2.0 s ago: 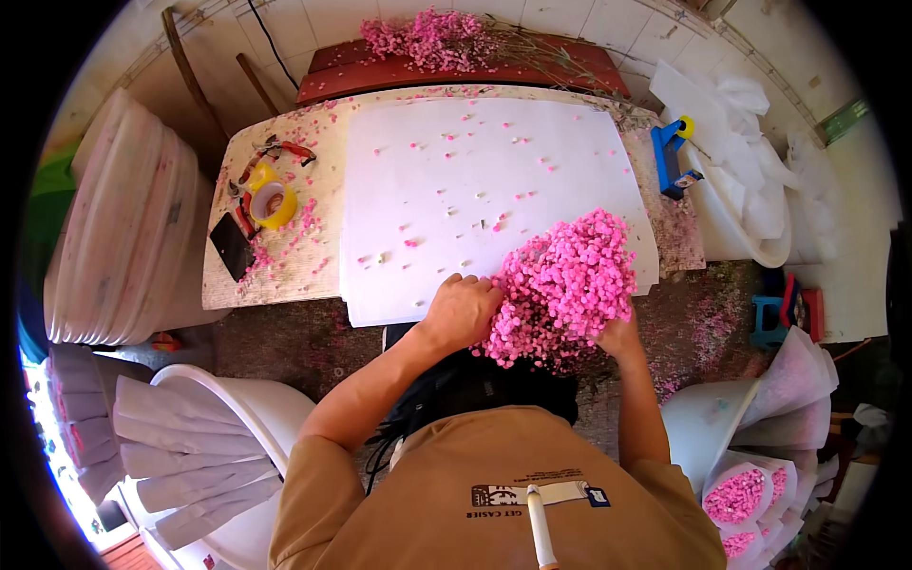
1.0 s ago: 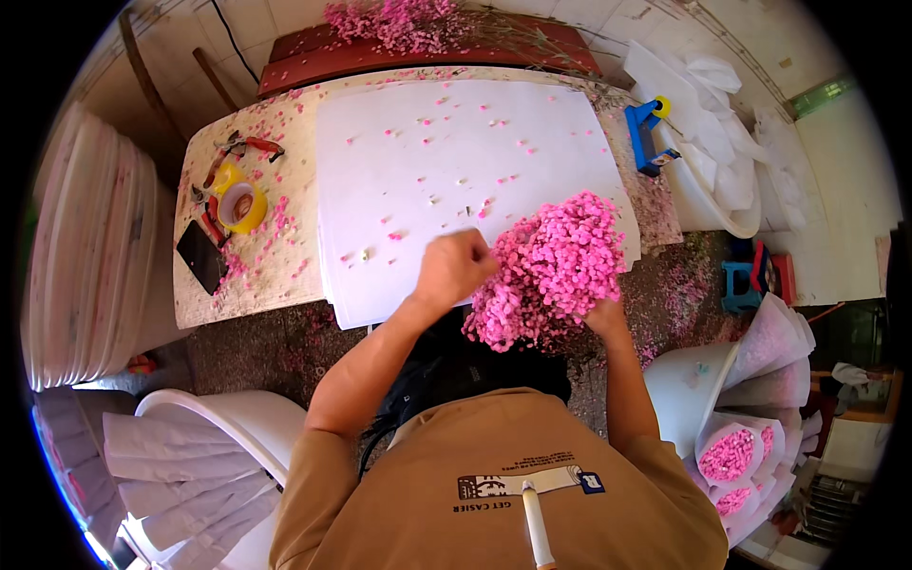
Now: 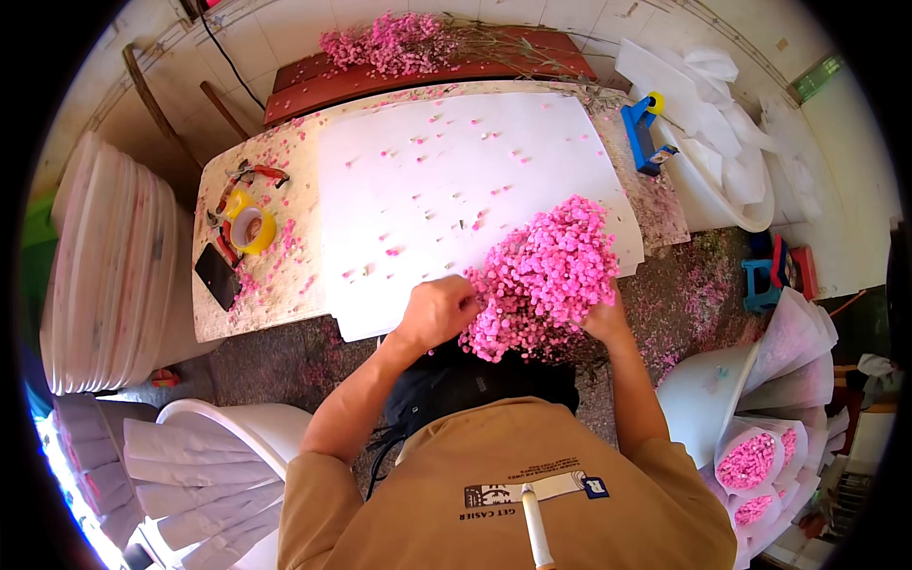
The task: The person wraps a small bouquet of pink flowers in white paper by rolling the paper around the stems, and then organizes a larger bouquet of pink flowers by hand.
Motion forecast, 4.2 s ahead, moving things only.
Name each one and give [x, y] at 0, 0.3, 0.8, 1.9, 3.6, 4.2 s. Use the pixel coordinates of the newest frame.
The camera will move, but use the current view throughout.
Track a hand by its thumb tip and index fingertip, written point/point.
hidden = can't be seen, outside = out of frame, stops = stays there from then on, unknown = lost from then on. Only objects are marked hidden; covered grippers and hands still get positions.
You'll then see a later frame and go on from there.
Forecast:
bouquet of pink flowers: [546, 279] [545, 279] [544, 267] [663, 280] [773, 140] [431, 238]
white wrapping paper sheet: [463, 202] [463, 202] [463, 202] [472, 200] [462, 199] [452, 162]
left hand: [476, 306]/[470, 304] [416, 317]/[408, 317] [540, 319]/[517, 262] [416, 321]/[420, 292] [491, 301]/[485, 277] [461, 322]/[460, 308]
right hand: [564, 305]/[578, 264] [569, 303]/[588, 258] [545, 330]/[569, 252] [689, 301]/[697, 286] [816, 193]/[845, 168] [445, 247]/[410, 193]

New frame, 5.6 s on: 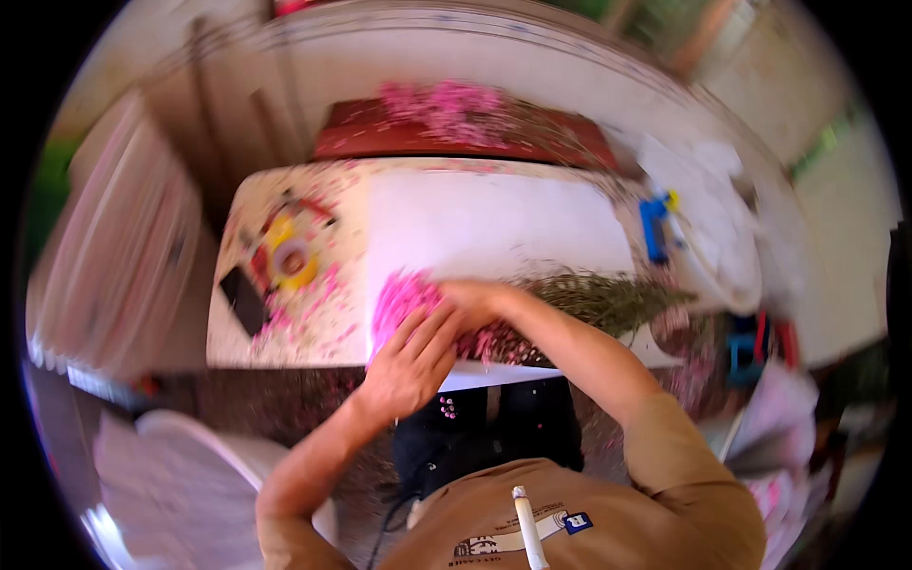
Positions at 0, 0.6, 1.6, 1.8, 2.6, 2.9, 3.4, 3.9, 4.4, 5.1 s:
bouquet of pink flowers: [499, 316] [558, 282] [515, 288] [490, 305] [701, 272] [707, 302] [697, 288] [704, 303] [714, 331] [400, 345]
white wrapping paper sheet: [499, 256] [554, 311] [525, 296] [519, 320] [536, 276] [542, 315] [530, 299] [538, 315] [532, 317] [521, 332]
left hand: [446, 366]/[447, 346] [422, 311]/[412, 305] [432, 338]/[449, 289] [429, 358]/[449, 308] [428, 312]/[443, 253] [432, 358]/[440, 300] [421, 332]/[426, 292] [429, 350]/[438, 293] [450, 338]/[463, 298] [509, 368]/[506, 309]
right hand: [444, 340]/[425, 325] [482, 345]/[466, 284] [513, 345]/[485, 296] [520, 347]/[492, 310] [500, 312]/[498, 253] [510, 353]/[504, 311] [505, 330]/[488, 277] [567, 291]/[526, 231] [527, 346]/[499, 298] [548, 357]/[533, 287]

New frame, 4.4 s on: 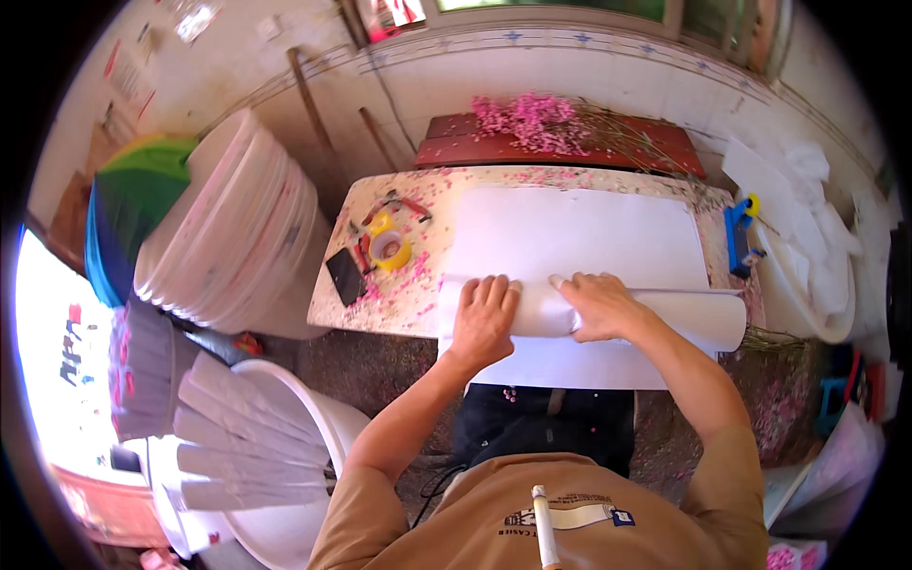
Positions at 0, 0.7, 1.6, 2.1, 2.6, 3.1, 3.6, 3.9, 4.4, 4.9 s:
bouquet of pink flowers: [770, 339] [469, 327] [494, 326] [478, 321] [472, 324] [466, 333] [450, 334] [448, 332] [451, 335] [457, 322]
white wrapping paper sheet: [584, 311] [574, 324] [535, 322] [540, 328] [535, 329] [575, 323] [589, 323] [595, 322] [592, 327] [600, 325]
left hand: [506, 321]/[518, 285] [561, 359]/[559, 300] [574, 343]/[568, 304] [479, 355]/[474, 349] [466, 355]/[458, 346] [554, 347]/[564, 299] [542, 351]/[557, 300] [549, 353]/[557, 296] [546, 354]/[556, 300] [553, 353]/[566, 299]
right hand: [581, 339]/[559, 292] [600, 352]/[587, 282] [597, 358]/[570, 285] [594, 360]/[572, 285] [591, 361]/[568, 289] [594, 343]/[592, 274] [673, 366]/[685, 322] [671, 349]/[672, 304] [671, 345]/[678, 312] [689, 380]/[700, 339]

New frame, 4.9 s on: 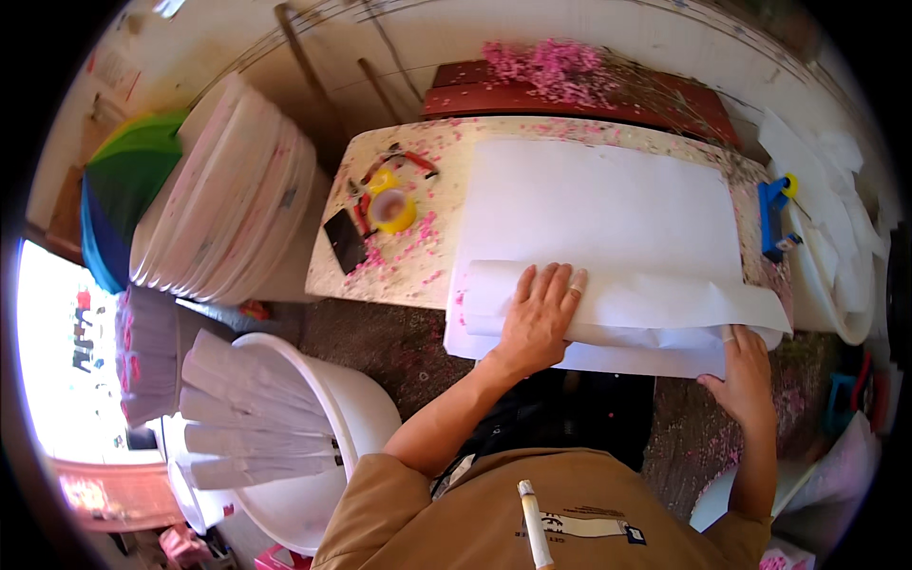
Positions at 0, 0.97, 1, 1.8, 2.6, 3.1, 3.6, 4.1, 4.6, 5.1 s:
bouquet of pink flowers: [460, 299] hidden hidden [448, 309] hidden hidden hidden [787, 369] [787, 354] [787, 344]
white wrapping paper sheet: [620, 305] [662, 301] [659, 299] [612, 307] [656, 308] [656, 300] [614, 297] [614, 310] [621, 298] [655, 295]
left hand: [567, 333]/[583, 275] [548, 339]/[557, 272] [546, 339]/[554, 271] [554, 336]/[563, 275] [553, 288]/[553, 268] [546, 286]/[545, 265] [461, 299]/[440, 284] [467, 288]/[468, 291] [457, 286]/[455, 281] [571, 324]/[588, 260]
right hand: [710, 370]/[726, 327] [780, 205]/[780, 217] [782, 204]/[782, 215] [646, 292]/[645, 309] [796, 214]/[793, 228] [770, 235]/[768, 249] [768, 249]/[767, 264] [486, 308]/[506, 323] [495, 263]/[521, 248] [628, 325]/[624, 287]

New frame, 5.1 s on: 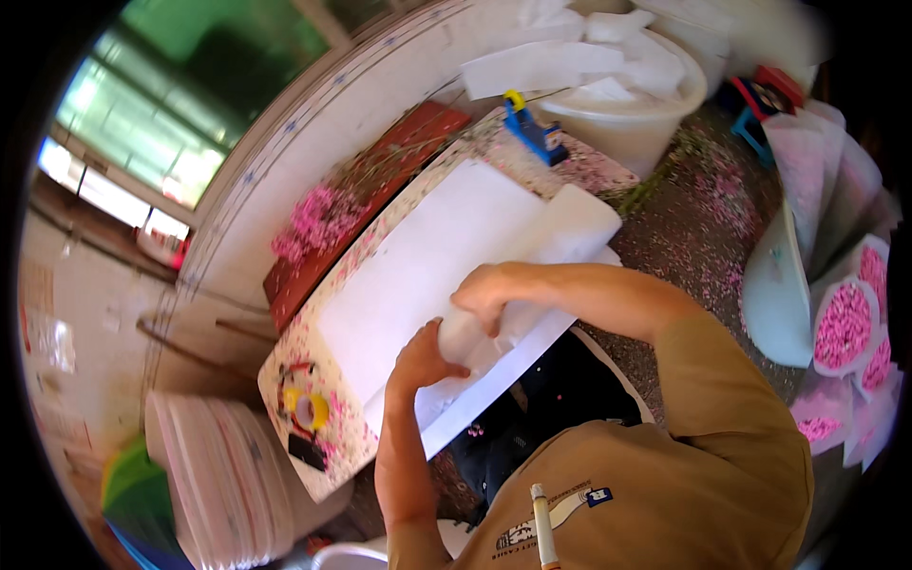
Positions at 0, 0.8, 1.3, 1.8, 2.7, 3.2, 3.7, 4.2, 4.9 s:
bouquet of pink flowers: [641, 195] [630, 197] [621, 205] [618, 209] [619, 206] [608, 190] [624, 192] [650, 163] [650, 155]
white wrapping paper sheet: [506, 292] [468, 302] [458, 315] [460, 328] [464, 331] [440, 302] [450, 325] [446, 275] [509, 218]
left hand: [467, 371]/[441, 320] [460, 322]/[445, 291] [457, 322]/[459, 296] [521, 307]/[515, 268] [549, 312]/[546, 275] [501, 274]/[519, 241] [528, 294]/[541, 257] [557, 230]/[559, 215] [559, 209]/[565, 205]
right hand: [505, 332]/[483, 309] [528, 268]/[515, 253] [543, 247]/[540, 241] [555, 265]/[545, 253] [574, 287]/[554, 241] [540, 249]/[519, 223] [560, 259]/[548, 245] [550, 152]/[551, 149] [604, 218]/[604, 217]

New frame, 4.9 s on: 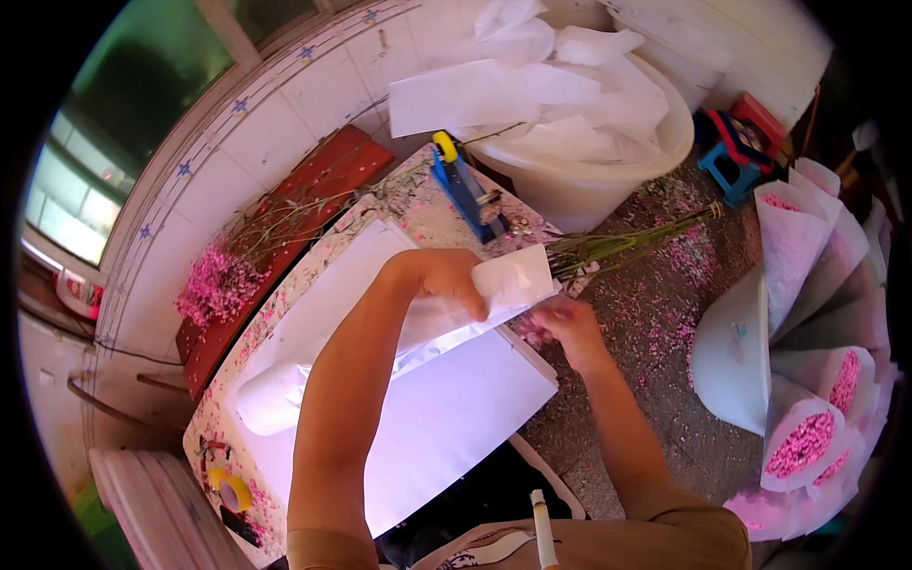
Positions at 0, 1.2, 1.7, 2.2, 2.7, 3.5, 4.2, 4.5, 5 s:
bouquet of pink flowers: [613, 247] [630, 253] [416, 368] [275, 431] [280, 424] [290, 424] [440, 463] [499, 501] [472, 520]
white wrapping paper sheet: [413, 328] [389, 398] [381, 395] [344, 403] [339, 402] [389, 425] [504, 492] [549, 528] [525, 540]
cigarette: [544, 529] [544, 529] [544, 529] outside outside outside hidden hidden hidden
left hand: [478, 321]/[488, 304] [523, 327]/[500, 280] [471, 542]/[474, 521] unknown
right hand: [538, 319]/[538, 316] [522, 276]/[513, 241] [542, 377]/[514, 323] [415, 423]/[361, 355] [413, 416]/[356, 350] [468, 446]/[435, 395] [537, 488]/[528, 437] [522, 536]/[514, 458] [521, 524]/[517, 461]

